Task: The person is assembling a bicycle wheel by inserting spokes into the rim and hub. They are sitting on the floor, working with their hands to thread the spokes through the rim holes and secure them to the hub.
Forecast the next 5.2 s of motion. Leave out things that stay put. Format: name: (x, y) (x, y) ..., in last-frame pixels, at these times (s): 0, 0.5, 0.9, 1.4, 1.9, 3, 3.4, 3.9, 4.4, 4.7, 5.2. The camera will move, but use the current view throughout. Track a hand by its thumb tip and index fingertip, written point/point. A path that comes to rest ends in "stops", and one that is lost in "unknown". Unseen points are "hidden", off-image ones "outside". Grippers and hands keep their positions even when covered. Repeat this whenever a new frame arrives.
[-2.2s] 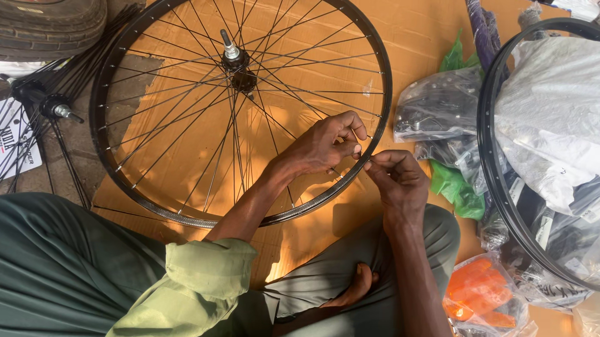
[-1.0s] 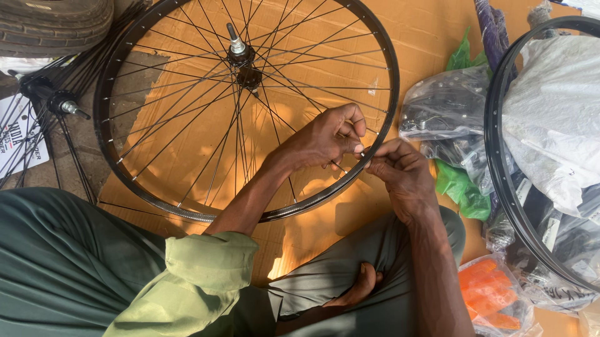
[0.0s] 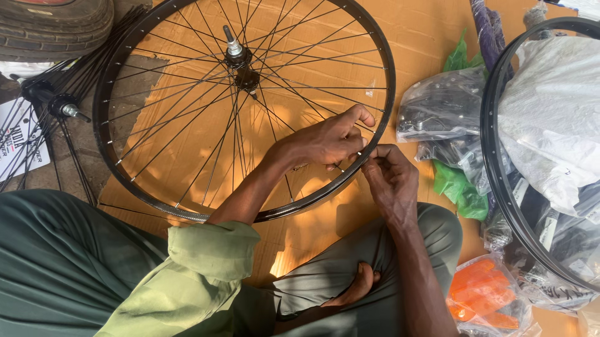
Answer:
black spoked bicycle wheel: (245, 92) (250, 93) (244, 93) (246, 96) (243, 97) (244, 97) (241, 98) (246, 95) (244, 96) (241, 102) (257, 106)
left hand: (358, 144)/(365, 125) (361, 141)/(371, 122) (360, 144)/(369, 122) (360, 144)/(367, 118) (366, 147)/(369, 118) (359, 147)/(369, 123) (359, 144)/(368, 122) (359, 153)/(368, 124) (355, 149)/(368, 122) (304, 114)/(303, 93) (252, 98)/(235, 84)
right hand: (367, 163)/(368, 155) (371, 162)/(371, 156) (366, 163)/(368, 155) (364, 164)/(369, 153) (363, 164)/(368, 153) (366, 159)/(366, 155) (365, 161)/(365, 156) (365, 161)/(368, 155) (366, 161)/(366, 157) (376, 152)/(375, 142) (367, 162)/(394, 126)

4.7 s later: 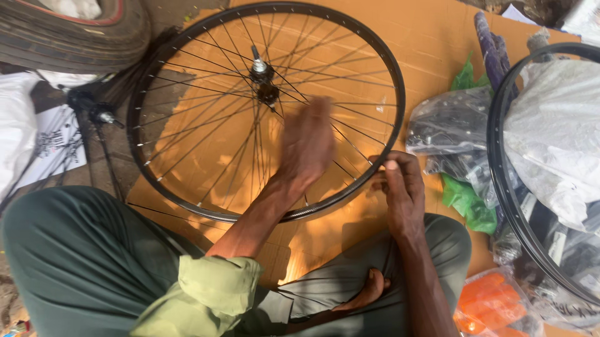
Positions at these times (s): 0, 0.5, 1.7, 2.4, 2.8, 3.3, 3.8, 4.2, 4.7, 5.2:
black spoked bicycle wheel: (266, 111) (280, 116) (275, 114) stops
thin black spoke: hidden hidden (245, 149) (311, 143) (324, 141) (321, 135) (321, 137) (320, 135) stops
left hand: (323, 125)/(323, 105) (274, 109)/(260, 96) (265, 130)/(255, 125) (322, 117)/(314, 131) (360, 144)/(354, 141) (367, 169)/(364, 172) (379, 168)/(373, 173) (379, 165)/(373, 169) (380, 162)/(375, 166) (382, 161)/(377, 163)
right hand: (391, 163)/(390, 154) (382, 172)/(409, 140) (395, 158)/(400, 145) (395, 159)/(395, 153) (396, 157)/(392, 154) (396, 159)/(394, 153) (480, 224)/(480, 218) (455, 247)/(461, 237) (409, 176)/(412, 168) (388, 170)/(395, 171)

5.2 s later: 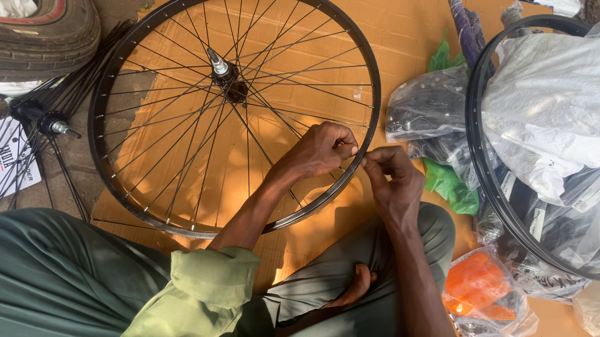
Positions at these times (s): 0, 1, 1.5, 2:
left hand: (358, 149)/(353, 152) (357, 151)/(352, 156) (367, 144)/(361, 130) (360, 132)/(360, 113)
right hand: (364, 159)/(371, 159) (366, 158)/(373, 150) (366, 157)/(366, 150) (394, 169)/(395, 163)

